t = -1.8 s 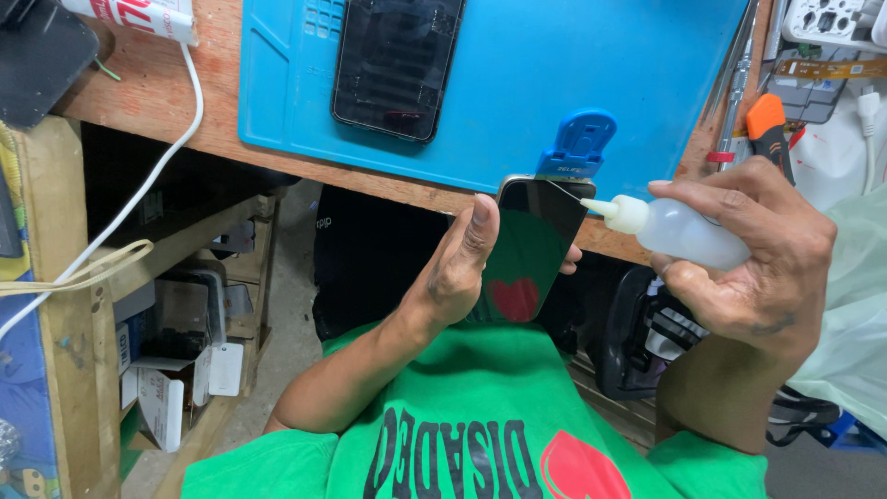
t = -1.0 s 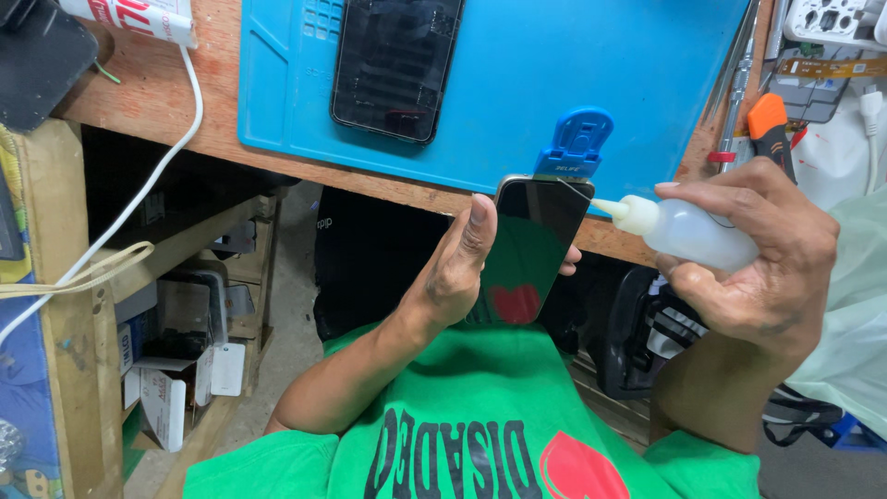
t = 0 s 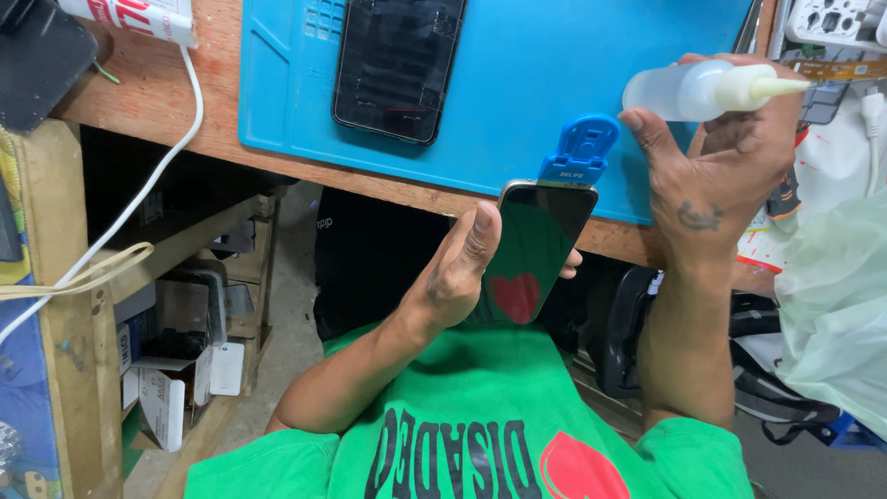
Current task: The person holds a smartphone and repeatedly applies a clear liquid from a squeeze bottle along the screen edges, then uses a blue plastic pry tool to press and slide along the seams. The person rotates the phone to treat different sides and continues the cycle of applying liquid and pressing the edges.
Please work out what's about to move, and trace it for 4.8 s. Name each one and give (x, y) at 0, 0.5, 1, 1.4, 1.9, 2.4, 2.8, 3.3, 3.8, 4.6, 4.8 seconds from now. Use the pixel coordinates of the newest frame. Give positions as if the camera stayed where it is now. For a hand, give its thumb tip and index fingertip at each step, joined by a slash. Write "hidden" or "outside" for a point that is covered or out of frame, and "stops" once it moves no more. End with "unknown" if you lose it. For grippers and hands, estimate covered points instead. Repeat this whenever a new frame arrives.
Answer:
black smartphone with gold frame: (534, 254) (537, 272) (530, 272) (536, 271) (547, 266) (532, 275) (531, 209) (567, 160) (565, 163) (560, 166) (555, 164)
blue plastic pry tool: (581, 151) (604, 189) (593, 209) (599, 210) (611, 205) (616, 189) (658, 198) (667, 238) (631, 259) (617, 259) (613, 261)
left hand: (475, 213)/(556, 200) (491, 240)/(572, 255) (489, 237)/(572, 237) (519, 263)/(579, 249) (575, 323)/(585, 235) (552, 279)/(557, 226) (489, 222)/(474, 138) (503, 165)/(473, 108) (543, 133)/(508, 100) (599, 131)/(511, 80) (599, 134)/(511, 89)
right hand: (624, 119)/(717, 76) (624, 201)/(670, 122) (595, 210)/(638, 192) (599, 213)/(645, 188) (605, 234)/(654, 178) (604, 221)/(652, 163) (628, 221)/(685, 167) (634, 251)/(674, 221) (601, 265)/(643, 249) (591, 269)/(635, 253) (588, 268)/(628, 257)

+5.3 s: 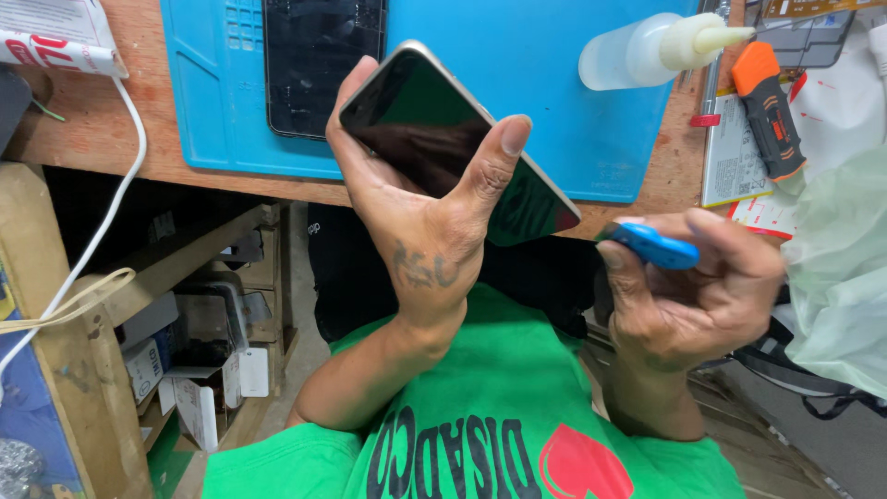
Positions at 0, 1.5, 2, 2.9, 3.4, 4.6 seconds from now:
black smartphone with gold frame: (460, 150) (456, 159) (458, 165) (473, 169) (484, 172) (462, 159)
blue plastic pry tool: (651, 245) (585, 219) (599, 215) (610, 218) (619, 210) (600, 175)
translucent squeeze bottle with needle tip: (646, 51) (646, 51) (646, 51) (646, 51) (646, 51) (690, 299)
left hand: (517, 134)/(392, 76) (500, 137)/(399, 95) (500, 141)/(409, 100) (507, 136)/(456, 119) (506, 138)/(462, 114) (448, 135)/(423, 107)
right hand: (608, 247)/(691, 228) (556, 205)/(593, 196) (567, 223)/(609, 188) (614, 230)/(628, 183) (602, 214)/(619, 191) (655, 340)/(706, 246)

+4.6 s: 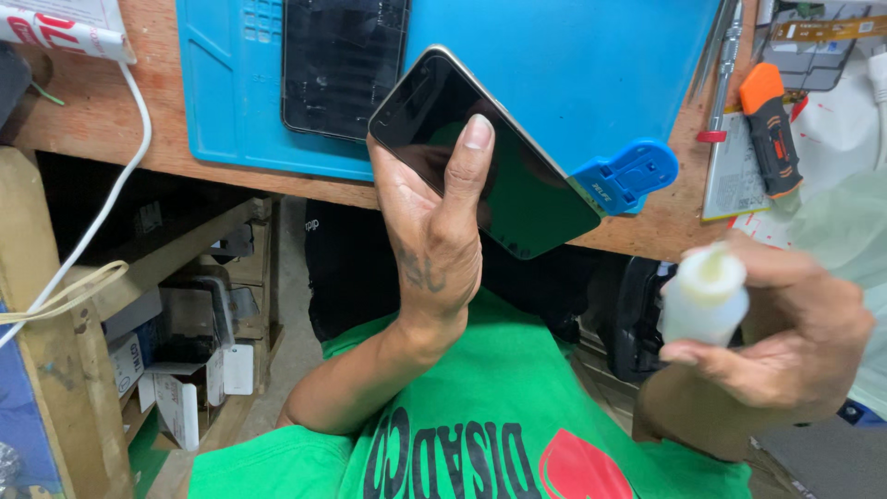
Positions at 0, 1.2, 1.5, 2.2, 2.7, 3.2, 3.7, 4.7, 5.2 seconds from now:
black smartphone with gold frame: (486, 157) (488, 161) (486, 161) (491, 177) (505, 185) (519, 196) (517, 193) (508, 195) (502, 193)
blue plastic pry tool: (626, 177) (628, 182) (628, 181) (637, 206) (647, 224) (652, 236) (647, 236) (620, 232) (612, 227)
translucent squeeze bottle with needle tip: (704, 302) (667, 309) (667, 309) (717, 64) (666, 67) stops
left hand: (477, 132)/(448, 103) (479, 138)/(449, 105) (476, 139)/(450, 107) (488, 148)/(453, 113) (507, 159)/(467, 110) (555, 173)/(492, 124) (547, 168)/(490, 124) (541, 173)/(485, 133) (538, 166)/(480, 137)
right hand: (666, 343)/(719, 251) (655, 330)/(649, 260) (660, 332)/(651, 263) (650, 88)/(744, 29) (734, 143)/(784, 113) (647, 252)/(683, 196) (634, 250)/(680, 200) (595, 234)/(651, 215) (584, 220)/(636, 203)

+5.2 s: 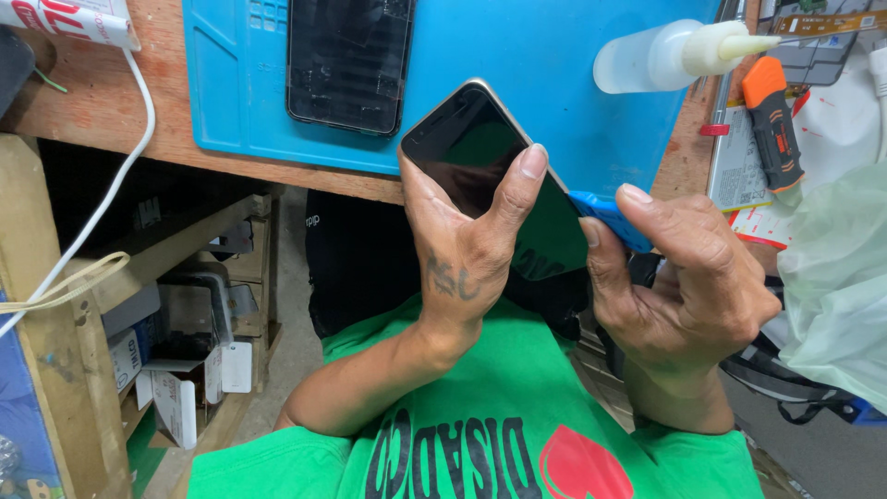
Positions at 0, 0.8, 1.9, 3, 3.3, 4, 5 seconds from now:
black smartphone with gold frame: (502, 184) (508, 186) (501, 177) (503, 173) (502, 173) (508, 199) (510, 205)
blue plastic pry tool: (613, 219) (620, 217) (617, 194) (621, 186) (620, 184) (614, 215) (623, 218)
translucent squeeze bottle with needle tip: (665, 57) (665, 57) (741, 84) (661, 296) (661, 297) (740, 97) (678, 69)
left hand: (539, 157)/(480, 128) (533, 151)/(484, 113) (498, 154)/(468, 114) (468, 154)/(451, 99) (468, 159)/(449, 100) (494, 170)/(471, 118) (499, 173)/(474, 122)
right hand: (584, 212)/(637, 195) (599, 223)/(642, 176) (658, 119)/(746, 35) (646, 321)/(651, 260) (650, 321)/(651, 262) (683, 142)/(780, 89) (615, 214)/(659, 171)

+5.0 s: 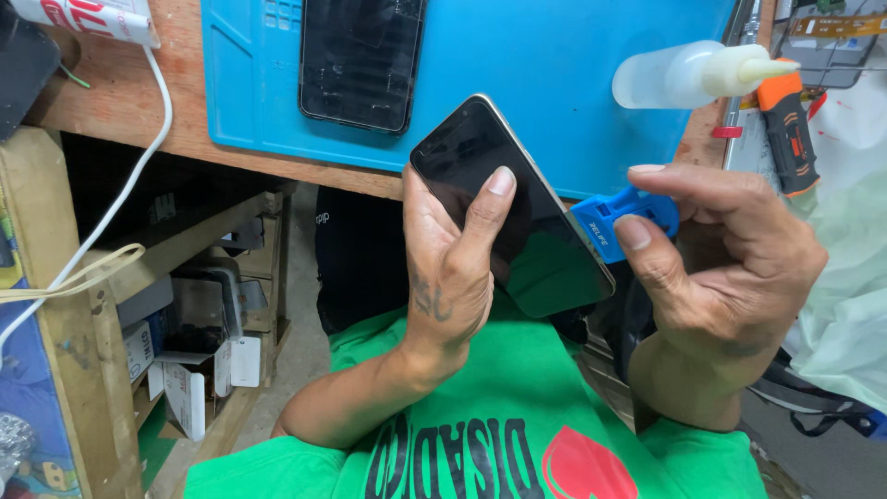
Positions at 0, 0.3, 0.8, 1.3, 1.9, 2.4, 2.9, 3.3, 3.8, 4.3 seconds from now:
black smartphone with gold frame: (511, 208) (509, 208) (506, 204) (497, 199) (491, 191) (510, 207) (508, 208) (502, 211) (510, 214) (501, 218)
blue plastic pry tool: (625, 222) (622, 223) (610, 217) (596, 206) (603, 205) (600, 199) (593, 186) (593, 186) (587, 195) (588, 190)
left hand: (501, 176)/(476, 125) (502, 177)/(475, 126) (514, 176)/(475, 130) (499, 173)/(467, 132) (469, 157)/(463, 124) (502, 171)/(482, 133) (504, 177)/(479, 143) (487, 177)/(473, 142) (495, 181)/(475, 137) (488, 181)/(477, 147)
right hand: (617, 217)/(661, 175) (610, 222)/(651, 188) (594, 210)/(638, 201) (588, 204)/(636, 197) (599, 202)/(646, 173) (590, 195)/(638, 178) (581, 181)/(630, 158) (590, 186)/(633, 156) (571, 191)/(624, 173) (578, 190)/(623, 167)

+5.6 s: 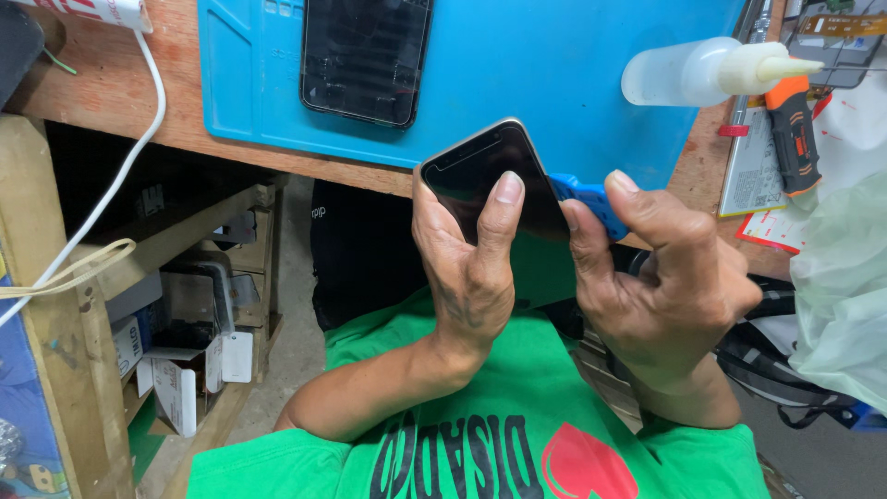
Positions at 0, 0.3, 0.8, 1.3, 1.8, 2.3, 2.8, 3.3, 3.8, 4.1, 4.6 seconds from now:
left hand: (510, 181)/(491, 160) (504, 179)/(490, 153) (529, 185)/(505, 163) (517, 180)/(496, 155) (523, 179)/(492, 159) (523, 179)/(495, 167) (518, 187)/(497, 170) (535, 180)/(490, 153) (524, 183)/(484, 159) (529, 183)/(489, 160) (520, 185)/(487, 166)
right hand: (571, 203)/(630, 189) (586, 205)/(637, 176) (593, 208)/(644, 174) (581, 222)/(645, 198) (566, 200)/(619, 187) (569, 210)/(624, 186) (581, 214)/(630, 176) (577, 218)/(632, 180) (563, 211)/(615, 192) (564, 208)/(617, 188) (574, 214)/(626, 172)

